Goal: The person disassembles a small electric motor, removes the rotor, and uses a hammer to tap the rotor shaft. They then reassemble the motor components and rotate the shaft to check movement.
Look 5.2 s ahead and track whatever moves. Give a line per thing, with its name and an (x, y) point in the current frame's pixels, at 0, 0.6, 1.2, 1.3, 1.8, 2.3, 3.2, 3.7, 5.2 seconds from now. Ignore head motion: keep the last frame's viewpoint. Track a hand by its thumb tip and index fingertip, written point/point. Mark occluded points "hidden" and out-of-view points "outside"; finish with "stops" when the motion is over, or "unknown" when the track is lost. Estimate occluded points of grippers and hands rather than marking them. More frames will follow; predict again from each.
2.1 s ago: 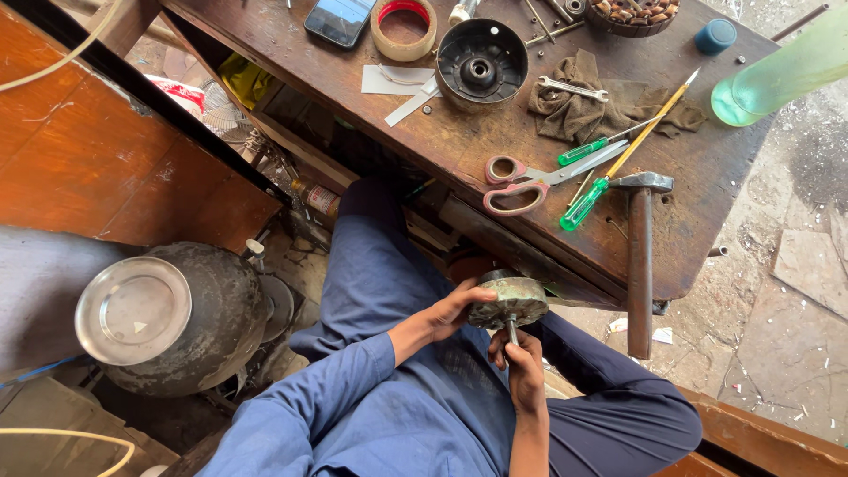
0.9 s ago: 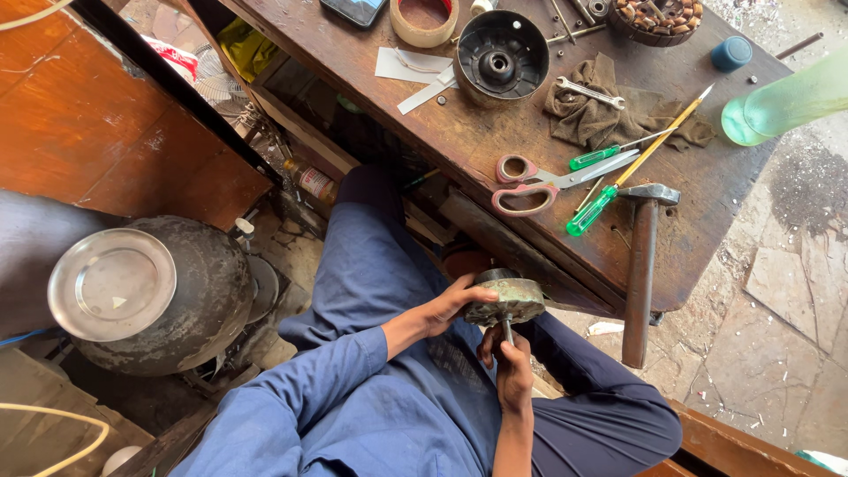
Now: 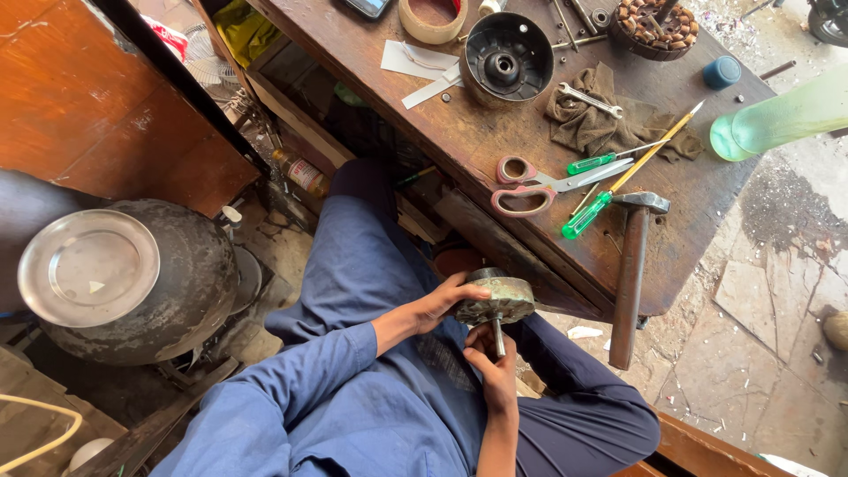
green metal motor end cover: (494, 299) (494, 298) (496, 300) (495, 299) (496, 299) (495, 299) (502, 279) (514, 305) (496, 309)
motor rotor with steel shaft: (488, 276) (488, 274) (489, 276) (488, 275) (490, 276) (489, 274) (502, 252) (509, 280) (502, 281)
left hand: (484, 290)/(487, 281) (484, 290)/(487, 283) (486, 292)/(490, 284) (486, 292)/(490, 284) (486, 291)/(492, 283) (485, 290)/(491, 280) (481, 252)/(499, 260) (507, 325)/(534, 265) (509, 263)/(521, 250)
right hand: (464, 349)/(469, 343) (461, 345)/(462, 334) (460, 344)/(461, 336) (461, 344)/(462, 336) (492, 338)/(463, 335) (496, 332)/(463, 334) (522, 325)/(471, 316) (471, 316)/(482, 299) (468, 309)/(490, 292)

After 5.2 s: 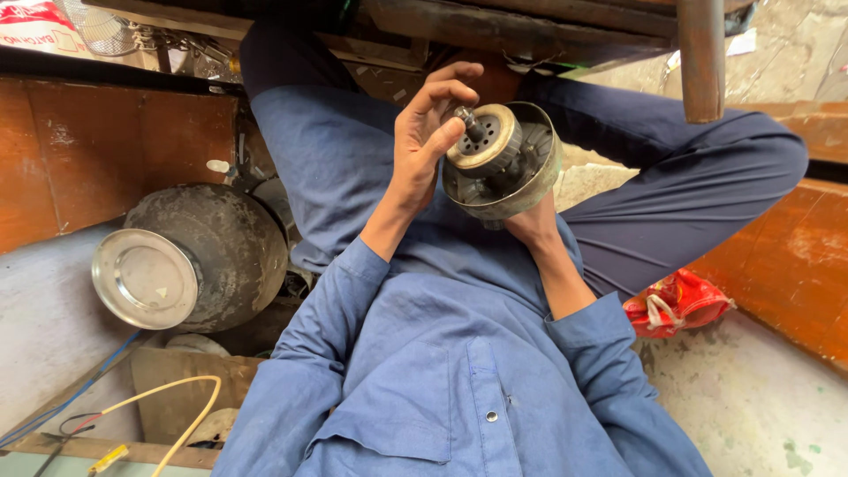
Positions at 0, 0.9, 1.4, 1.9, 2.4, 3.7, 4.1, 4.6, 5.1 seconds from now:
green metal motor end cover: (507, 167) (510, 162) (510, 162) (519, 165) (455, 178) (488, 204) (478, 202) (486, 214) (500, 222)
motor rotor with steel shaft: (484, 140) (488, 136) (488, 136) (476, 137) (430, 130) (435, 182) (428, 170) (435, 182) (442, 198)
left hand: (460, 125)/(469, 95) (461, 126)/(473, 107) (465, 141)/(474, 86) (484, 180)/(456, 92) (442, 159)/(422, 108) (454, 221)/(410, 126) (445, 206)/(399, 124) (459, 220)/(400, 138) (477, 235)/(397, 150)
right hand: (477, 188)/(490, 154) (477, 189)/(495, 152) (475, 191)/(495, 151) (476, 187)/(491, 140) (429, 238)/(478, 139) (501, 252)/(478, 171) (444, 262)/(515, 146) (436, 266)/(542, 181) (495, 290)/(510, 147)

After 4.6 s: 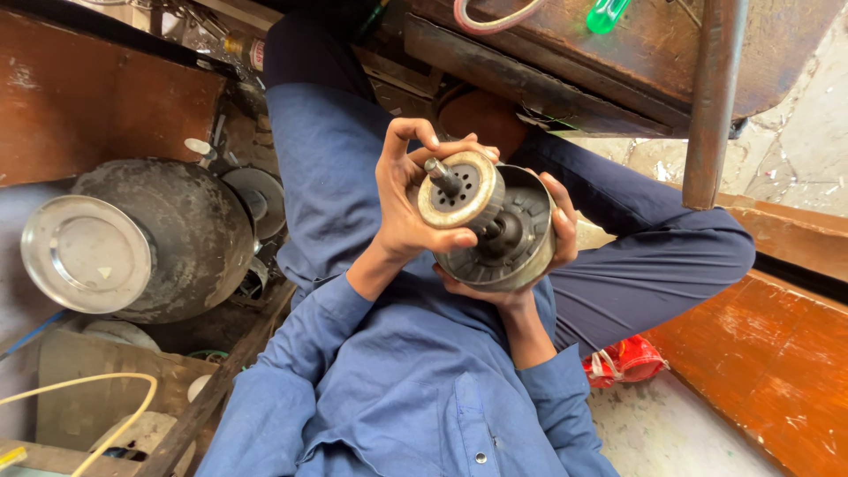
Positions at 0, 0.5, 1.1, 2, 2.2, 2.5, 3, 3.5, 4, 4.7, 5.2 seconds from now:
green metal motor end cover: (498, 232) (507, 242) (506, 239) (487, 249) (484, 247) (496, 251) (491, 254) (489, 258) (486, 260) (539, 264) (548, 267)
motor rotor with steel shaft: (460, 191) (467, 207) (459, 196) (424, 187) (428, 189) (441, 200) (424, 184) (429, 188) (430, 189) (473, 237) (514, 246)
left hand: (477, 232)/(434, 140) (493, 249)/(434, 151) (486, 240)/(414, 146) (438, 235)/(376, 132) (446, 234)/(380, 135) (459, 241)/(388, 146) (440, 225)/(373, 140) (446, 228)/(378, 143) (449, 232)/(377, 144) (503, 303)/(495, 152) (550, 349)/(537, 177)
right hand: (435, 272)/(561, 212) (494, 306)/(528, 174) (488, 303)/(536, 181) (452, 307)/(540, 203) (476, 310)/(520, 185) (447, 304)/(551, 220) (436, 298)/(552, 239) (442, 307)/(542, 235) (444, 304)/(544, 245) (523, 332)/(563, 182) (502, 313)/(570, 193)

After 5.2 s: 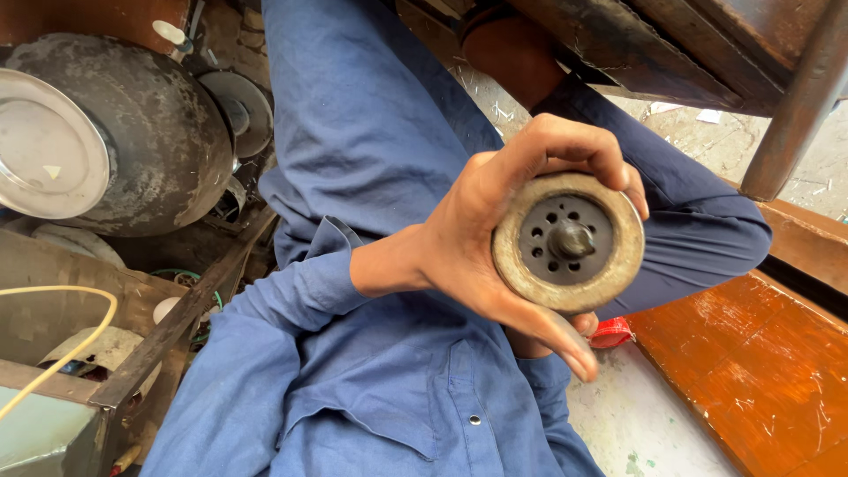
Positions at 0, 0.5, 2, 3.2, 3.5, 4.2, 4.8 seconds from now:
green metal motor end cover: (585, 262) (592, 265) (530, 156) (542, 321) (552, 322) (610, 302) (562, 303)
motor rotor with steel shaft: (567, 242) (543, 207) (466, 79) (458, 204) (459, 198) (471, 170) (479, 175)
left hand: (584, 372)/(623, 159) (550, 316)/(550, 95) (462, 53)/(491, 52) (483, 242)/(435, 110) (472, 243)/(431, 103) (481, 227)/(436, 96) (506, 226)/(456, 99)
right hand: (522, 307)/(626, 175) (507, 283)/(610, 174) (440, 203)/(636, 112) (513, 395)/(580, 209) (472, 387)/(610, 220) (545, 309)/(681, 332) (530, 392)/(592, 174)

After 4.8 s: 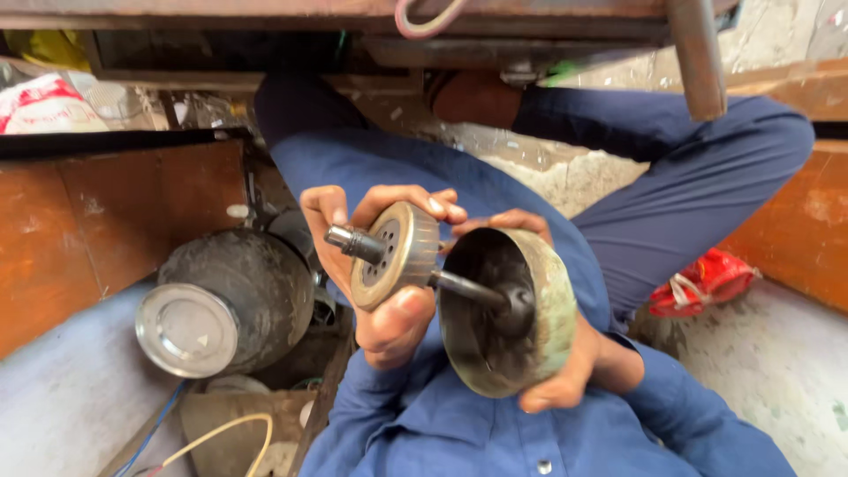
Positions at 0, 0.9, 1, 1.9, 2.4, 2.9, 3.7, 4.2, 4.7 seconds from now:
green metal motor end cover: (509, 313) (518, 308) (534, 292) (432, 226) (416, 213) (470, 155) (571, 115) (530, 82) (538, 89)
motor rotor with steel shaft: (395, 256) (411, 240) (410, 244) (357, 182) (359, 178) (394, 128) (470, 108) (467, 105) (499, 103)
steel punch rod: hidden hidden hidden hidden outside hidden hidden (579, 38) (603, 45)
left hand: (423, 283)/(361, 213) (464, 275)/(382, 198) (462, 274)/(379, 195) (328, 187)/(356, 138) (328, 175)/(367, 144) (392, 127)/(420, 106) (423, 98)/(494, 78) (428, 101)/(491, 79) (457, 91)/(516, 72)
right hand: (511, 394)/(492, 205) (507, 339)/(520, 218) (497, 343)/(514, 215) (420, 220)/(466, 75) outside outside (615, 130)/(602, 53) (579, 62)/(554, 28) (602, 58)/(576, 29)

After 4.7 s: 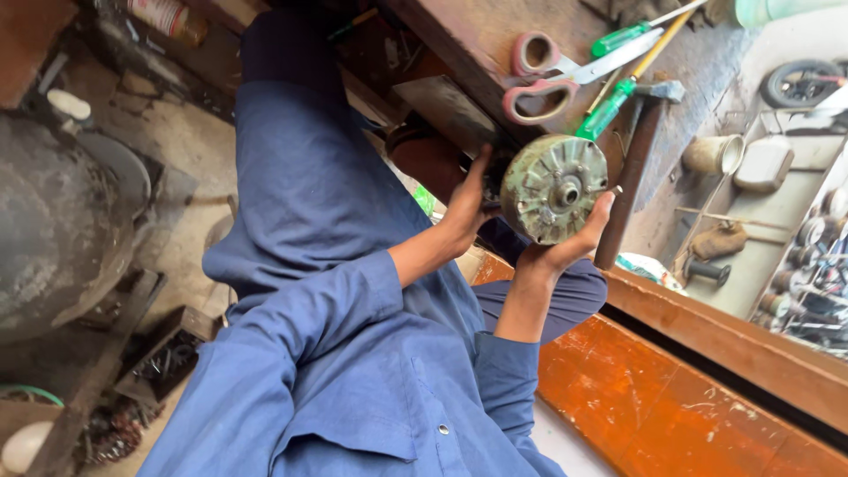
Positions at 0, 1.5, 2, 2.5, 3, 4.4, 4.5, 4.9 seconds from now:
green metal motor end cover: (555, 189) (579, 187) (577, 184) (590, 182) (587, 181) (585, 180) (585, 178) (571, 195)
hammer with wooden handle: (633, 166) (633, 166) (661, 188) (691, 213) (724, 241) (740, 286) (719, 290) (549, 266)
steel punch rod: (613, 192) (666, 185) (600, 157) (617, 158) (618, 170) (614, 173) (619, 167) (621, 151)
left hand: (486, 148)/(512, 160) (565, 235)/(606, 193) (561, 222)/(603, 179) (571, 228)/(621, 185) (565, 232)/(616, 190) (560, 227)/(614, 189) (558, 225)/(612, 186) (563, 216)/(599, 174)
right hand: (617, 201)/(595, 170) (643, 181)/(634, 178) (618, 183)/(620, 189) (672, 213)/(662, 227) (748, 292)/(712, 294) (720, 299)/(687, 300) (683, 288)/(666, 296) (540, 242)/(529, 251)

